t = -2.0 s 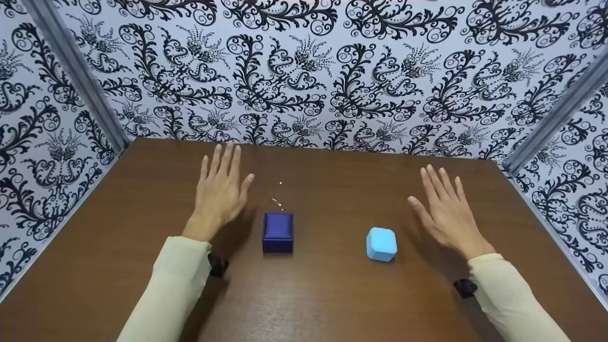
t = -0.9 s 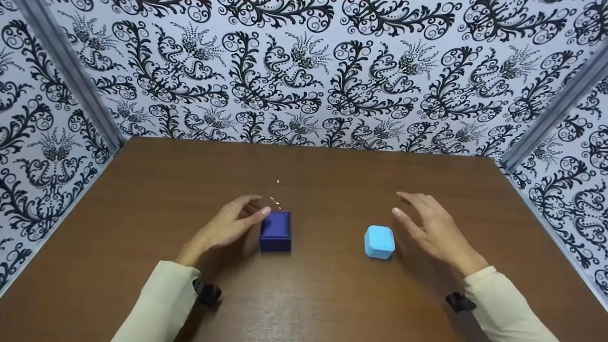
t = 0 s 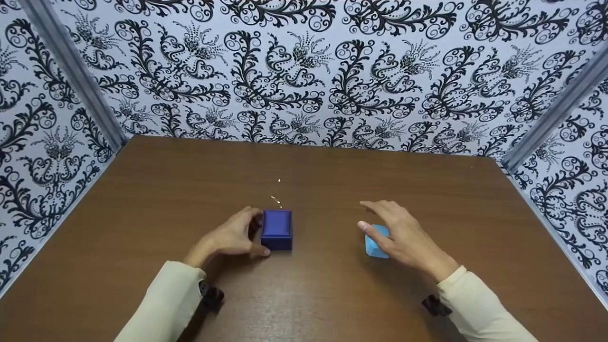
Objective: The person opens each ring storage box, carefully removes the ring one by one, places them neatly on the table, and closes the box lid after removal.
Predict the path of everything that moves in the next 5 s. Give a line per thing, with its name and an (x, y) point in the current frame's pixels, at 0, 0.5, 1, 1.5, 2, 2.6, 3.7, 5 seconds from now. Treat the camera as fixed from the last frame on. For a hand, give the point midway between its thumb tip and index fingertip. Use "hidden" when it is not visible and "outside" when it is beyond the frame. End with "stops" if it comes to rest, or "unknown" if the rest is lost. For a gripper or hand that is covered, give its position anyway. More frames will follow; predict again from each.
right hand: (361, 217) (333, 224) (308, 229) (291, 228) (288, 228) (287, 227) (290, 209) (295, 214)

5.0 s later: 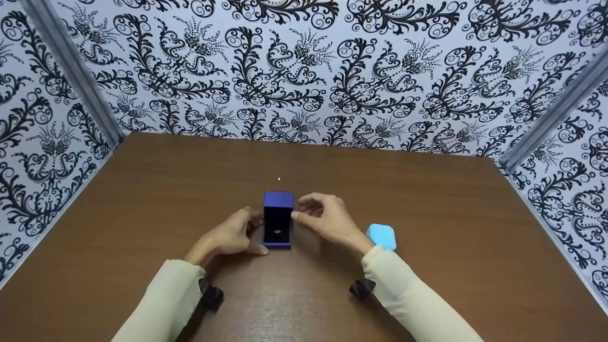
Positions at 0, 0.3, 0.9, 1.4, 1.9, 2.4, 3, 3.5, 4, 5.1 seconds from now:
gold ring: (277, 232) (277, 232) (277, 231) (277, 231) (277, 233) (279, 233) (283, 259) (283, 275) stops
right hand: (296, 212) (292, 227) (280, 234) (280, 234) (282, 236) (284, 238) (288, 264) (290, 279) (290, 281) (294, 213)

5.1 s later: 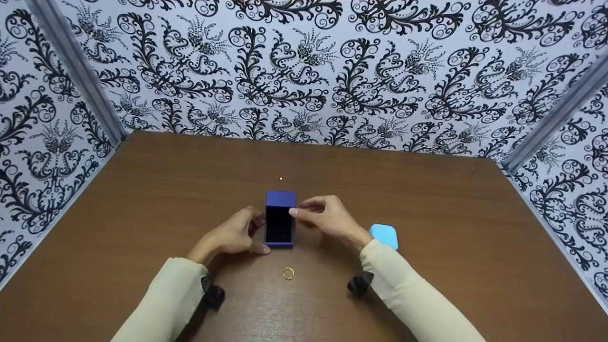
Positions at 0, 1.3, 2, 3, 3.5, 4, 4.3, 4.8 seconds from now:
left hand: (270, 241) (270, 241) (271, 241) (270, 237) (273, 224) (310, 210) (338, 221) (369, 235)
right hand: (296, 213) (293, 212) (291, 228) (314, 227) (370, 226) (396, 238) (396, 245) (390, 250)

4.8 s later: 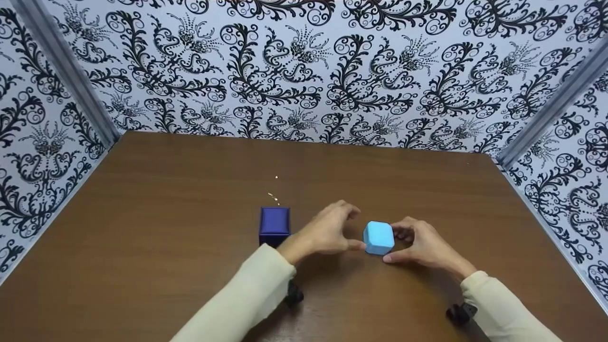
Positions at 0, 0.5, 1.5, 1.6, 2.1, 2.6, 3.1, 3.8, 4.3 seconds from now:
left hand: (365, 232) (378, 238) (381, 232) (381, 232) (380, 224) (375, 218) (371, 226) (378, 245) (378, 245)

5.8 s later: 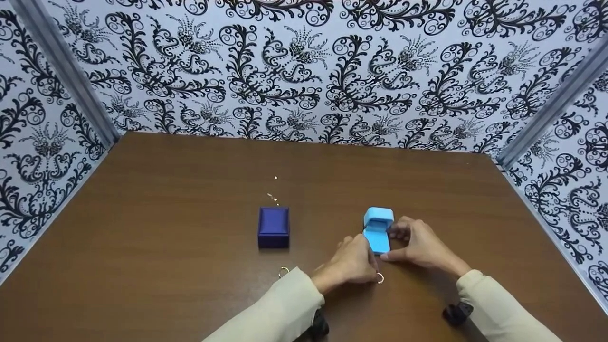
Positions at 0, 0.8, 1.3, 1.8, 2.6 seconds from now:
left hand: (379, 280) (372, 238) (374, 221) (374, 222) (375, 239)

